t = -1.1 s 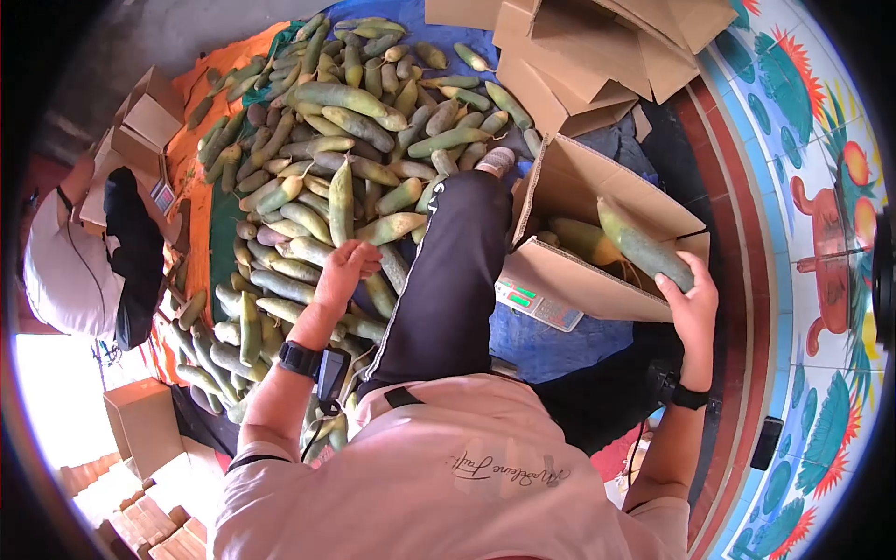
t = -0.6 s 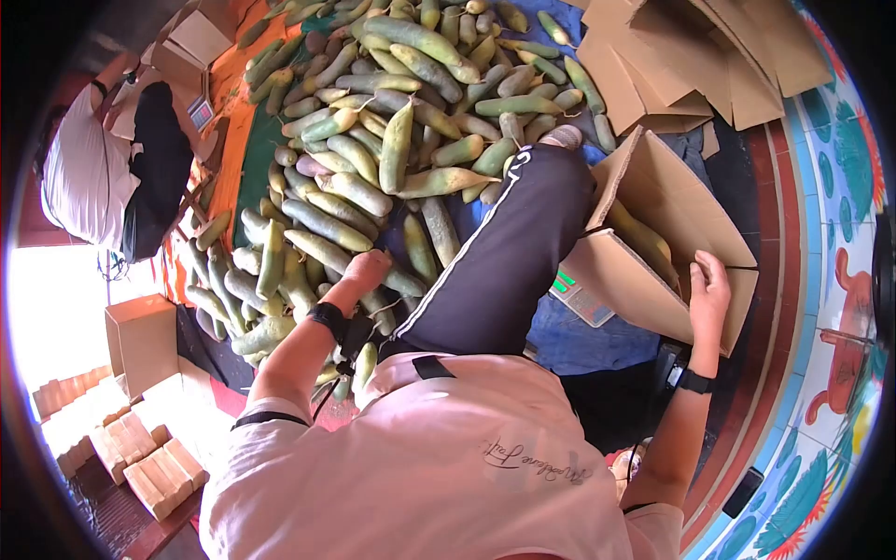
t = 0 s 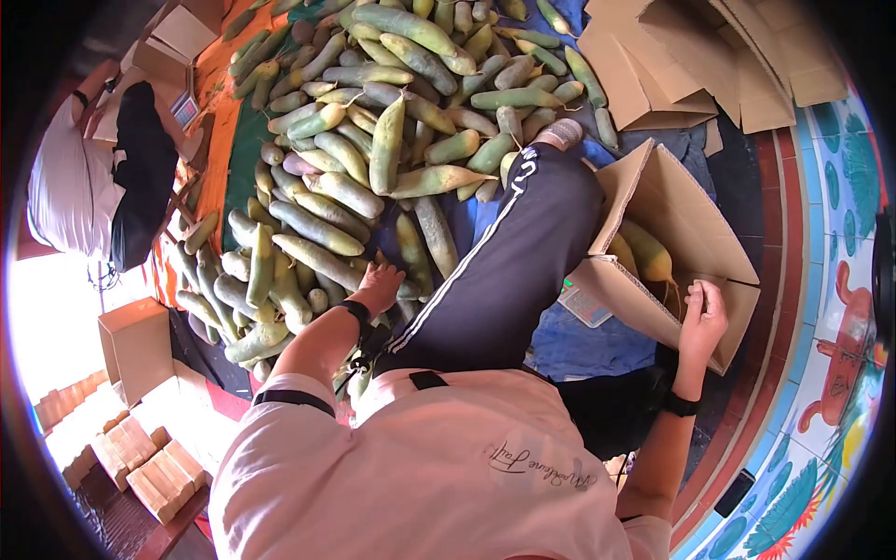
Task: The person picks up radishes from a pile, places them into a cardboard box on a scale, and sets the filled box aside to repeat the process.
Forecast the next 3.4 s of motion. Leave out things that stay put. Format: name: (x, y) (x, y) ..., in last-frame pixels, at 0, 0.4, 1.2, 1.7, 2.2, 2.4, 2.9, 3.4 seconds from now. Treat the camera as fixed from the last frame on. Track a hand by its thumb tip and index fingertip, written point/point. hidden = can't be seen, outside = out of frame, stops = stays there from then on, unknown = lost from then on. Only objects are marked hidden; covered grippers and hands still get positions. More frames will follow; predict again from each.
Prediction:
large green radish: hidden (375, 278) (339, 148) (585, 288) (669, 282) (711, 273) (665, 258) (673, 249)
left hand: (390, 291)/(401, 275) (392, 295)/(400, 281) (347, 165)/(318, 121) (569, 287)/(584, 226) (563, 287)/(581, 258) (453, 206)/(463, 204) (381, 265)/(381, 266) (376, 277)/(378, 274)
right hand: (698, 286)/(697, 283) (699, 286)/(697, 283) (691, 301)/(696, 294) (605, 370)/(630, 330) (734, 345)/(707, 365) (749, 323)/(729, 328) (707, 272)/(696, 275) (720, 267)/(712, 253)

